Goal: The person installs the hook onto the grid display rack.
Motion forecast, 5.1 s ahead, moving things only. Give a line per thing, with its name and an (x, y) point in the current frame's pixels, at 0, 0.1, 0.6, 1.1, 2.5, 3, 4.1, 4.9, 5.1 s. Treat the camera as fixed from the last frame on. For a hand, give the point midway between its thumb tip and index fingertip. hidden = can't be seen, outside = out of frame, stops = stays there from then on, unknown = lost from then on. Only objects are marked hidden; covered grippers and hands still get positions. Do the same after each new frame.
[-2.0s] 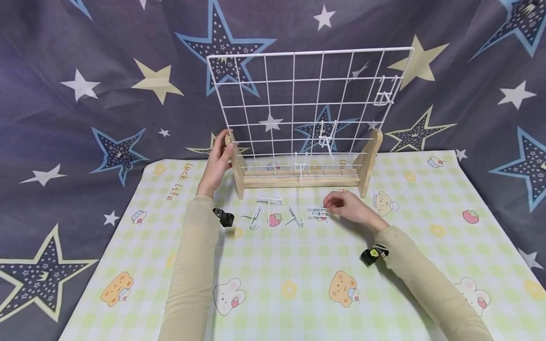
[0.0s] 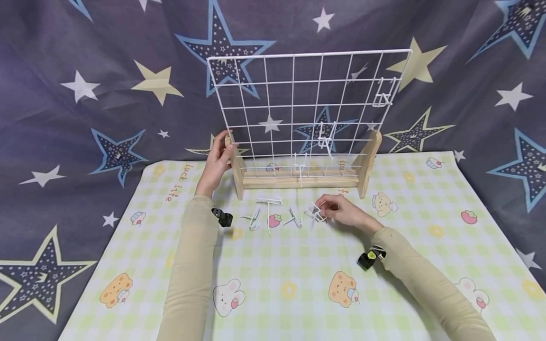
white wire hook: (317, 214) (318, 213) (325, 210) (337, 197) (342, 167) stops
left hand: (224, 138) (224, 137) (224, 138) (225, 137) (224, 137) (225, 138) (225, 137) (220, 142) (219, 148)
right hand: (311, 210) (312, 209) (318, 204) (331, 193) (338, 163) (337, 164) (342, 180) (370, 162) (371, 158)

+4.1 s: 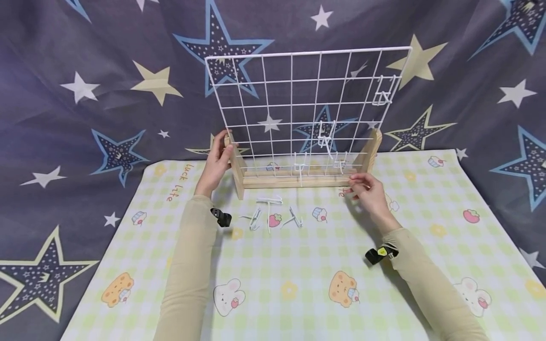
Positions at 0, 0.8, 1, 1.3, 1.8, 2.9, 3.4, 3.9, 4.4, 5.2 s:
left hand: (224, 137) (220, 142) (218, 148) (218, 158) (222, 171) (233, 189) (261, 194) (281, 202) (287, 209) (284, 216)
right hand: (342, 180) (370, 161) (371, 157) (377, 143) (376, 131) (368, 131) stops

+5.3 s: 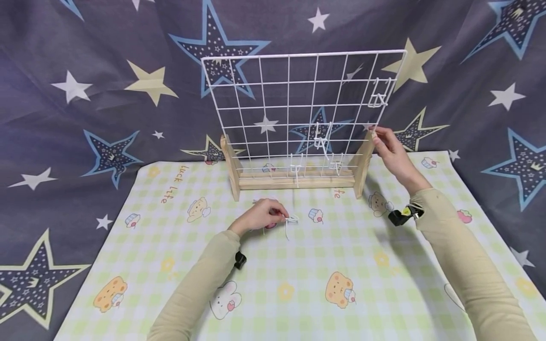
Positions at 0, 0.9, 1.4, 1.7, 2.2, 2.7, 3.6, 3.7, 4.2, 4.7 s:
white wire hook: (289, 223) (277, 210) (272, 204) (268, 199) (260, 187) (257, 176) (259, 166) stops
left hand: (280, 217) (271, 205) (264, 199) (259, 195) (251, 183) (247, 175) (249, 165) (249, 165) (248, 169) (248, 174)

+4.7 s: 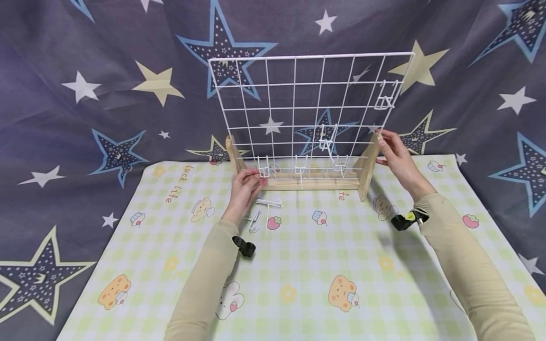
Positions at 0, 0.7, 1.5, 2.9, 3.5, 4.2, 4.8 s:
long white wire hook: (269, 207) (269, 207) (269, 207) (265, 203) (259, 202) (253, 201) (252, 195)
left hand: (253, 174) (253, 184) (257, 190) (255, 199) (252, 197) (245, 194) (243, 189)

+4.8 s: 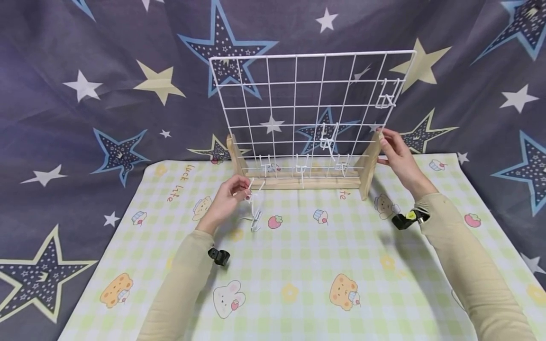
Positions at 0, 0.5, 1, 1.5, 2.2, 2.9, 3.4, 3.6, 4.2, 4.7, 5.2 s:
long white wire hook: (253, 194) (253, 186) (260, 178) (265, 166) (271, 153) (285, 137) (284, 138) (284, 141) (280, 139) stops
left hand: (244, 188) (243, 179) (249, 172) (254, 162) (260, 148) (274, 133) (273, 135) (272, 138) (264, 143) (254, 155) (245, 179)

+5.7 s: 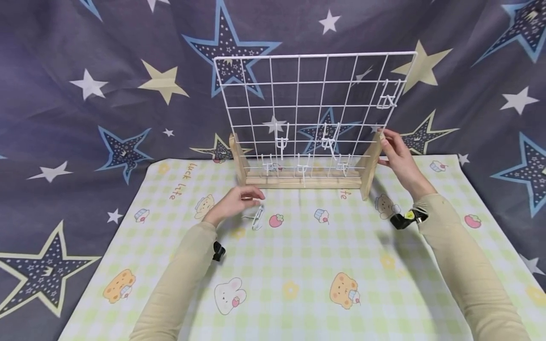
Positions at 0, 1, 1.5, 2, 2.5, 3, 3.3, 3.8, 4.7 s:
white wire hook: (257, 218) (258, 219) (261, 219) (261, 216) (258, 213) (255, 208) (253, 202) (251, 191) (252, 155)
left hand: (255, 200) (251, 213) (255, 217) (254, 213) (250, 208) (247, 202) (244, 197) (241, 189) (240, 153)

